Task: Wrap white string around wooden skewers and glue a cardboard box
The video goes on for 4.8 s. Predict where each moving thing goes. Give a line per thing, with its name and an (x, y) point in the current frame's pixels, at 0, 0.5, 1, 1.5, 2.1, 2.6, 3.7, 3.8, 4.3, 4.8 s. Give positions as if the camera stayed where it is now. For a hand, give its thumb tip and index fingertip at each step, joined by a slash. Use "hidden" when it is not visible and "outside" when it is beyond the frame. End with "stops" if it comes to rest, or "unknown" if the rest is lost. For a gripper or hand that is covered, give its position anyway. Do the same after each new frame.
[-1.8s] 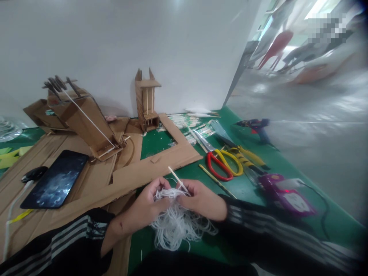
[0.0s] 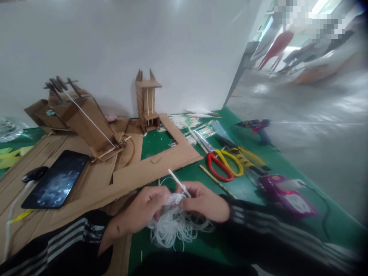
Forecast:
bundle of white string: (174, 221) (175, 223) (177, 221) (173, 217) (173, 210) (174, 212) (173, 217) (173, 217) (172, 205) (176, 192)
wooden skewer: (186, 191) (188, 190) (189, 191) (190, 193) (197, 174) (201, 175) (176, 200) (177, 196) (171, 187) (148, 163)
left hand: (169, 192)/(161, 211) (174, 200)/(175, 199) (169, 207)/(170, 211) (167, 196)/(172, 202) (166, 194)/(167, 195) (173, 202)/(172, 202) (171, 204)/(169, 201) (171, 205)/(172, 200) (158, 186)/(158, 198) (119, 153)/(121, 168)
right hand: (174, 205)/(181, 201) (176, 204)/(182, 198) (177, 202)/(183, 197) (174, 196)/(177, 193) (192, 167)/(193, 176) (201, 175)/(201, 176) (171, 202)/(180, 204) (175, 199)/(179, 203) (186, 179)/(183, 188) (195, 177)/(196, 185)

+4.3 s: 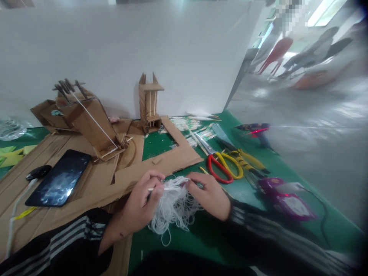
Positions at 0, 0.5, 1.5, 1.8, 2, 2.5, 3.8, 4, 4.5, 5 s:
bundle of white string: (173, 205) (177, 193) (173, 197) stops
wooden skewer: (173, 187) (150, 163) (167, 171) (168, 171) (167, 173) (165, 176) (168, 175) (166, 177) stops
left hand: (160, 186)/(160, 198) (122, 153)/(124, 168) (154, 172)/(151, 180) (157, 175)/(152, 159) (160, 179)/(132, 147) (151, 176)/(151, 193) (156, 180)/(153, 199) (157, 179)/(159, 194) (153, 174)/(155, 174) (152, 173)/(157, 170)
right hand: (187, 180)/(184, 189) (196, 178)/(197, 186) (191, 177)/(186, 176) (192, 176)/(188, 176) (192, 177)/(187, 178) (186, 183)/(185, 178) (192, 175)/(190, 178) (192, 179)/(190, 184) (191, 183)/(189, 183) (189, 181)/(188, 179)

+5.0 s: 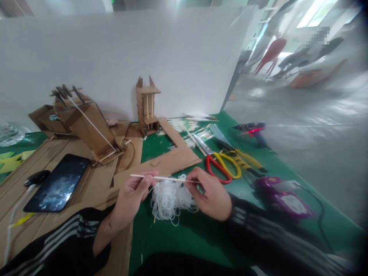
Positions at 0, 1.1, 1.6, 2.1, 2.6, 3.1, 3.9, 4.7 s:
wooden skewer: (163, 179) (161, 178) (162, 177) (162, 176) (160, 178) (158, 177) (157, 178) (153, 179)
left hand: (149, 175)/(155, 172) (150, 176)/(158, 171) (148, 173)/(153, 168) (151, 176)/(156, 168) (154, 178)/(159, 172) (154, 178)/(158, 173) (154, 178)/(159, 174) (156, 181)/(161, 177)
right hand: (187, 183)/(186, 181) (188, 185)/(183, 187) (187, 184)/(186, 182) (188, 183)/(187, 183) (188, 183)/(186, 188) (186, 184)/(186, 182) (188, 183)/(186, 187) (187, 183)/(186, 190)

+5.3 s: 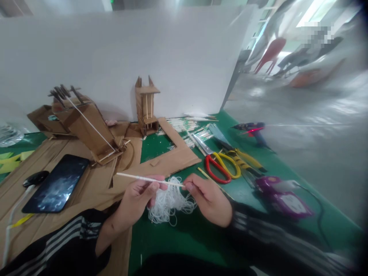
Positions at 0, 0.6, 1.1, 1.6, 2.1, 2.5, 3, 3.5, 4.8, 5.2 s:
bundle of white string: (169, 202) (168, 203) (167, 202) (166, 203) (165, 203) (164, 206) (166, 208) (162, 212) hidden (175, 153)
wooden skewer: (152, 180) (152, 181) (150, 183) (150, 183) (149, 185) (148, 186) (148, 191) (147, 191) hidden (171, 173)
left hand: (157, 182)/(162, 178) (157, 182)/(162, 178) (160, 183)/(164, 180) (161, 184)/(165, 181) (161, 185)/(165, 183) (161, 186)/(165, 183) (165, 194)/(167, 187) (163, 192)/(166, 188) (154, 182)/(147, 159) (155, 181)/(154, 165)
right hand: (186, 183)/(186, 190) (184, 185)/(184, 186) (186, 183)/(185, 191) (185, 185)/(184, 185) (186, 182)/(185, 190) (185, 183)/(186, 193) (187, 183)/(188, 194) (177, 202)/(175, 177) unknown

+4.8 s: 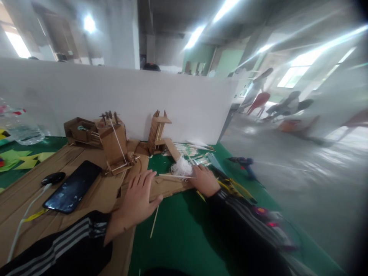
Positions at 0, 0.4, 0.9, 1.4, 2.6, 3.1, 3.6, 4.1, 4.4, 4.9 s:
bundle of white string: hidden (186, 170) (192, 161) stops
tall cardboard box with two pointed tabs: (158, 133) (158, 133) (158, 133) (158, 133) (216, 215) (213, 217) (208, 213) stops
left hand: (161, 195)/(157, 175) (160, 196)/(161, 181) (159, 193)/(160, 183) (161, 181)/(166, 177) (192, 171)/(186, 168) (201, 181)/(209, 173) (195, 183)/(203, 171) (206, 187)/(208, 176) (206, 191)/(208, 176) (208, 192)/(213, 171)

